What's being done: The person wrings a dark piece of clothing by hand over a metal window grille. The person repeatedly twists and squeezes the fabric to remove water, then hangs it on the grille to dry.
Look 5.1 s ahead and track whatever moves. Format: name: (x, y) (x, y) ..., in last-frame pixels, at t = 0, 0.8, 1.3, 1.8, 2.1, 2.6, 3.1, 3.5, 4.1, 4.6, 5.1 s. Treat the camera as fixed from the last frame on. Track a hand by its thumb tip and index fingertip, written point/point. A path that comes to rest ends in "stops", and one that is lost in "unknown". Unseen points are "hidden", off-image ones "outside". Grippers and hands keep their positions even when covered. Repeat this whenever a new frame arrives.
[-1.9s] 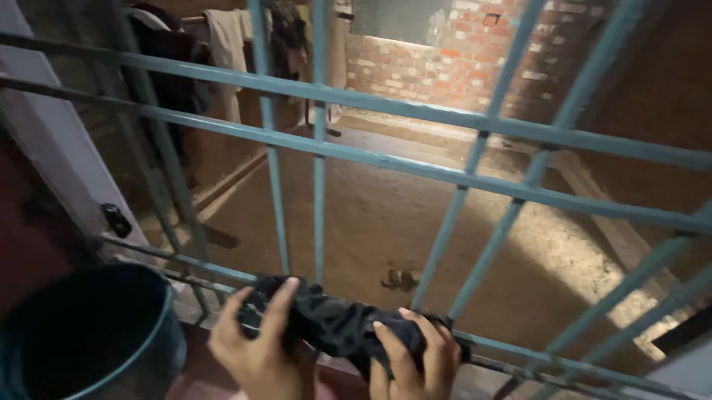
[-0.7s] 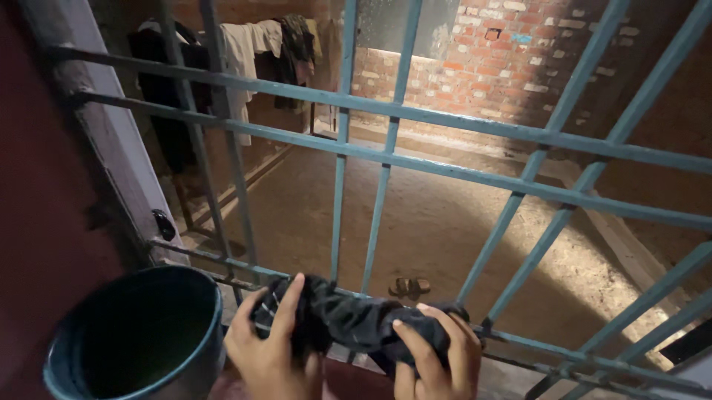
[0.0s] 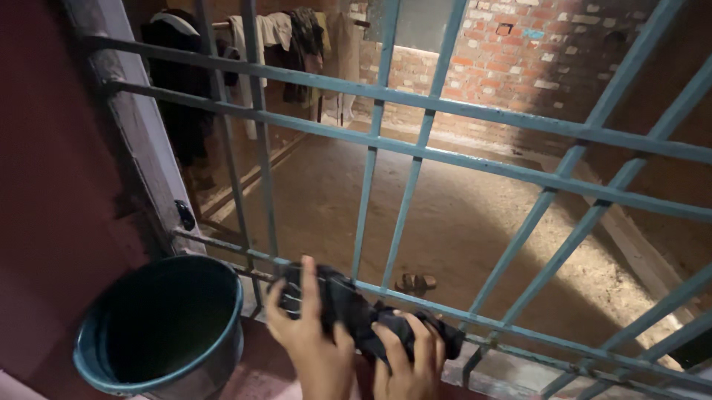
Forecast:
black cloth with thin white stripes: (358, 319) (360, 317) (408, 347) (466, 339) (470, 330) (496, 191) (529, 215) (619, 118) outside hidden hidden
left hand: (330, 325)/(308, 266) (312, 318)/(289, 270) (382, 353)/(369, 312) (444, 331)/(444, 305) (408, 319)/(422, 296) (463, 215)/(424, 134) (533, 241)/(509, 187) (571, 138)/(506, 27) unknown
right hand: (379, 348)/(378, 323) (411, 349)/(408, 322) (449, 373)/(451, 354) (508, 363)/(547, 337) (553, 348)/(591, 313) (566, 233)/(616, 174) (538, 234)/(585, 203) (651, 167)/outside unknown

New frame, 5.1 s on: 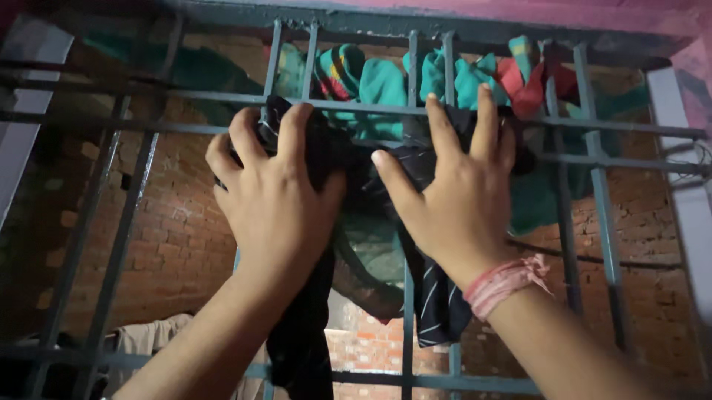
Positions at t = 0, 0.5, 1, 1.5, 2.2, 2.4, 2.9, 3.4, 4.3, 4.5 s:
black cloth with thin white stripes: (362, 172) (362, 219) (365, 212) (366, 109) (356, 92) (353, 92) (350, 98) (360, 105) (360, 113) (350, 123)
left hand: (336, 177)/(302, 106) (329, 238)/(312, 176) (319, 217)/(317, 154) (341, 98)/(302, 33) (333, 67)/(304, 32) (327, 98)/(296, 44) (323, 54)/(295, 42) (348, 94)/(316, 44) (342, 110)/(317, 46) (336, 82)/(311, 37)
right hand: (382, 163)/(433, 101) (377, 238)/(411, 176) (401, 230)/(412, 173) (398, 94)/(445, 45) (384, 69)/(420, 25) (392, 96)/(416, 49) (371, 82)/(414, 39) (381, 112)/(417, 51) (387, 117)/(427, 80) (373, 107)/(406, 35)

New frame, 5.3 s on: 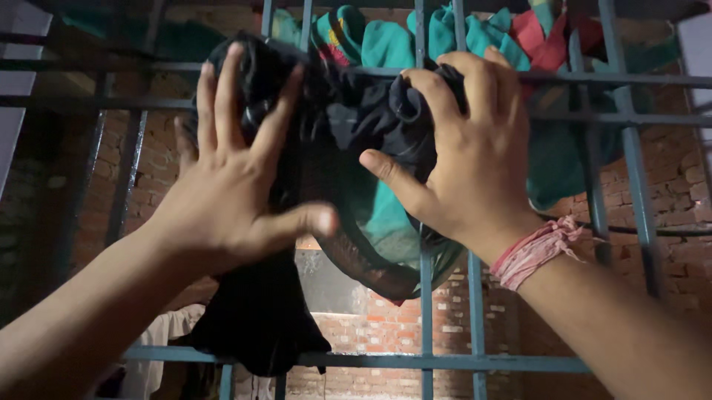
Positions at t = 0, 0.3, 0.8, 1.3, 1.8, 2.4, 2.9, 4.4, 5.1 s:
black cloth with thin white stripes: (328, 122) (324, 120) (339, 85) (342, 83) (330, 182) (343, 230) (358, 149) (364, 129) (355, 163)
left hand: (331, 233)/(291, 74) (328, 233)/(296, 98) (335, 43)/(287, 7) (305, 74)/(295, 36) (333, 260)/(285, 165) (307, 276)/(272, 224) (317, 145)/(320, 97) (313, 101)/(289, 51) (311, 134)/(309, 83)
right hand: (364, 155)/(417, 81) (368, 147)/(422, 87) (368, 73)/(426, 31) (382, 88)/(405, 42) (378, 216)/(382, 163) (392, 249)/(413, 195) (401, 153)/(405, 82) (394, 131)/(435, 68) (388, 179)/(396, 134)

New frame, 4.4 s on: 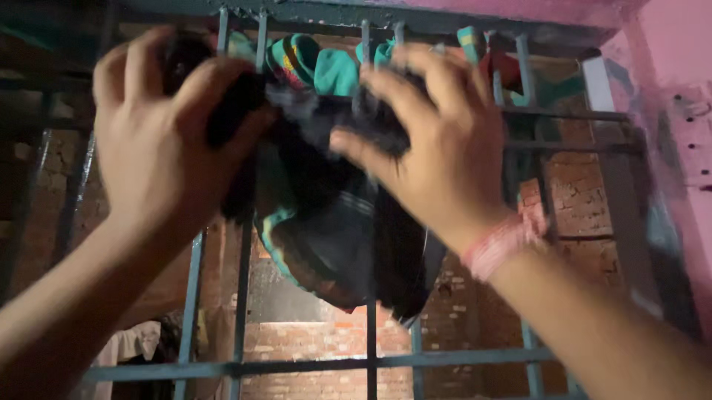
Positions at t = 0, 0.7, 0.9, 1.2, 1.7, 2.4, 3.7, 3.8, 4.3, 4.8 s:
black cloth with thin white stripes: (311, 144) (305, 177) (301, 221) (296, 284) (305, 328) outside (456, 158) (463, 93) (448, 142) (436, 313)
left hand: (261, 115)/(234, 66) (258, 149)/(254, 99) (253, 212)/(252, 163) (249, 294)/(252, 244) (232, 347)/(252, 289) outside (414, 180)/(425, 109) (430, 107)/(429, 31) (423, 178)/(423, 127) (383, 342)/(408, 302)
right hand: (339, 148)/(378, 88) (339, 193)/(345, 149) (329, 253)/(332, 209) (326, 340)/(338, 281) (399, 357)/(368, 314) outside/(554, 385) (496, 184)/(523, 129) (500, 102)/(538, 26) (466, 208)/(508, 125) (496, 330)/(494, 282)

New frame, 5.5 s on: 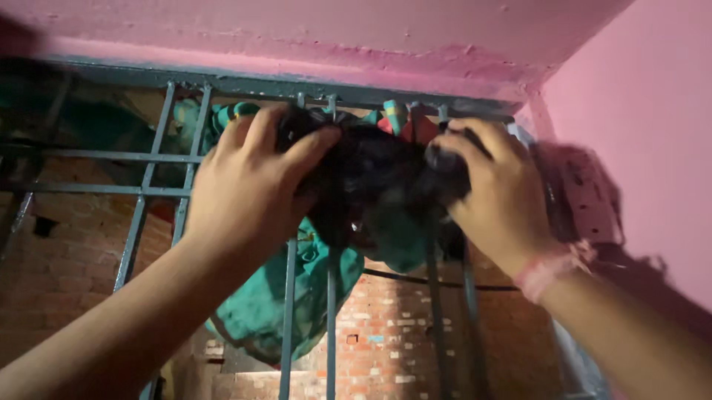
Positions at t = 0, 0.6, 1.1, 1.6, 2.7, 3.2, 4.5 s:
black cloth with thin white stripes: (376, 172) (492, 155) (463, 164) (314, 155) (186, 144) (219, 120) (267, 127)
left hand: (321, 190)/(331, 140) (510, 190)/(474, 150) (438, 201)/(442, 156) (295, 190)/(304, 136) (184, 216)/(158, 118) (198, 166)/(209, 98) (235, 166)/(242, 109)
right hand: (457, 188)/(443, 150) (514, 182)/(528, 154) (486, 202)/(506, 152) (320, 197)/(340, 136) (216, 204)/(226, 118) (269, 159)/(253, 101) (306, 166)/(310, 120)

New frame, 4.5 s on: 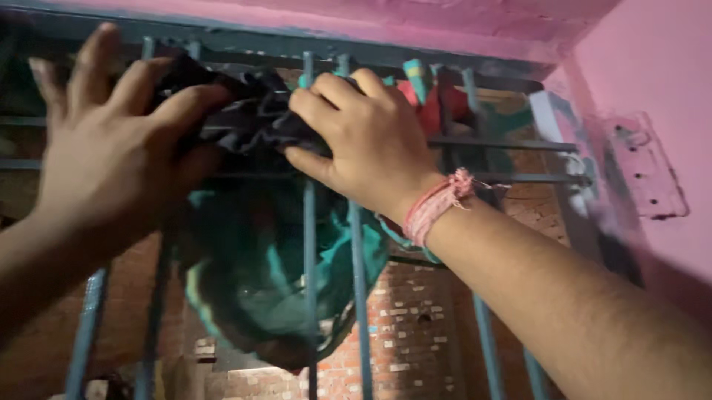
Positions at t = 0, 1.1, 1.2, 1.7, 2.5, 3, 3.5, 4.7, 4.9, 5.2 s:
black cloth with thin white stripes: (245, 111) (428, 129) (447, 131) (402, 136) (103, 102) (203, 114) (397, 121) (249, 109) (230, 120) (228, 120)
left hand: (209, 157)/(215, 92) (395, 156)/(399, 102) (423, 157)/(424, 107) (371, 172)/(384, 120) (87, 164)/(77, 86) (172, 170)/(176, 100) (372, 160)/(382, 107) (223, 154)/(233, 88) (208, 170)/(209, 98) (212, 179)/(202, 102)
right hand: (291, 154)/(293, 103) (459, 159)/(468, 113) (478, 165)/(490, 120) (434, 165)/(442, 125) (144, 134)/(153, 82) (247, 143)/(245, 94) (431, 146)/(436, 106) (294, 137)/(304, 96) (276, 143)/(287, 100) (277, 152)/(282, 101)

